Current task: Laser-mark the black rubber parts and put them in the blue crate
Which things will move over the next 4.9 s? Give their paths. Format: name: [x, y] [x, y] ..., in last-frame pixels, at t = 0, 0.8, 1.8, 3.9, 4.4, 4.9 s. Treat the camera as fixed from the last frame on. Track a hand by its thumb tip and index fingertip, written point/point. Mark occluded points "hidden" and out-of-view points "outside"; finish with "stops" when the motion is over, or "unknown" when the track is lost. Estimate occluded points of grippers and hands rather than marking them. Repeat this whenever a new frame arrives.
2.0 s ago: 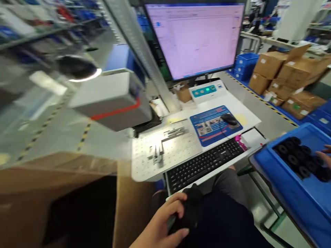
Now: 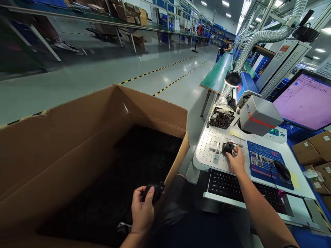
black rubber part: [229, 148] [230, 148] [230, 148] outside outside hidden
black rubber part: [153, 192] [156, 192] [158, 192] hidden [249, 208] [230, 227]
right hand: [228, 153]/[236, 146] [239, 168]/[242, 159] [241, 171]/[238, 168] outside unknown

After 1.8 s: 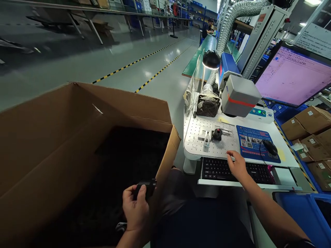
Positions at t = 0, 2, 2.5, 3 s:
black rubber part: [218, 134] outside outside hidden
black rubber part: [144, 189] hidden [236, 187] [217, 208]
right hand: [229, 156]/[227, 153] outside unknown

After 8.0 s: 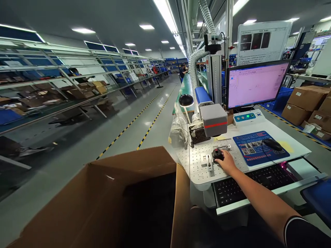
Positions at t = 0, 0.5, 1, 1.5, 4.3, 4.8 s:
black rubber part: [218, 155] [218, 156] [218, 153] [218, 153] outside hidden
black rubber part: hidden hidden hidden outside hidden [237, 206]
right hand: [217, 159]/[220, 150] [218, 160]/[220, 152] [239, 173]/[237, 166] [245, 197]/[239, 189] outside unknown

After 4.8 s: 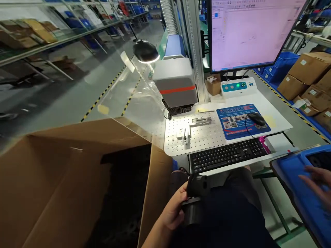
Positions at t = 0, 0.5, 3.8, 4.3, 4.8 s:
black rubber part: [197, 186] [176, 215] [194, 129] stops
black rubber part: [192, 211] [174, 238] hidden hidden [138, 225]
left hand: [188, 194]/[196, 185] [176, 212]/[185, 207] unknown

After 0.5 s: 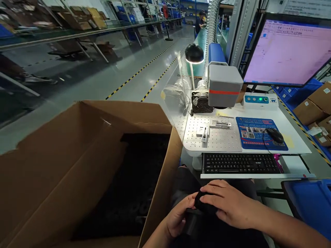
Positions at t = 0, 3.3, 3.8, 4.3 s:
black rubber part: [204, 201] [215, 129] stops
black rubber part: [192, 223] hidden hidden [146, 206]
right hand: [220, 213]/[199, 203] [213, 134]/[217, 131] [214, 134]/[218, 131] [234, 170]/[229, 161]

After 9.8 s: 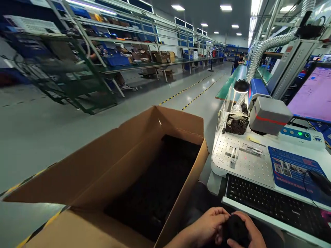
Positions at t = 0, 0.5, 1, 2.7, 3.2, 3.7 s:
black rubber part: [235, 230] [260, 175] [242, 149] [244, 151] stops
left hand: [228, 219]/[227, 219] [188, 160]/[189, 154] [191, 158]/[193, 153] unknown
right hand: [231, 242]/[231, 216] [256, 180]/[262, 173] [241, 153]/[244, 146] [243, 155]/[246, 149] [262, 187]/[261, 177] [256, 208]/[251, 195]

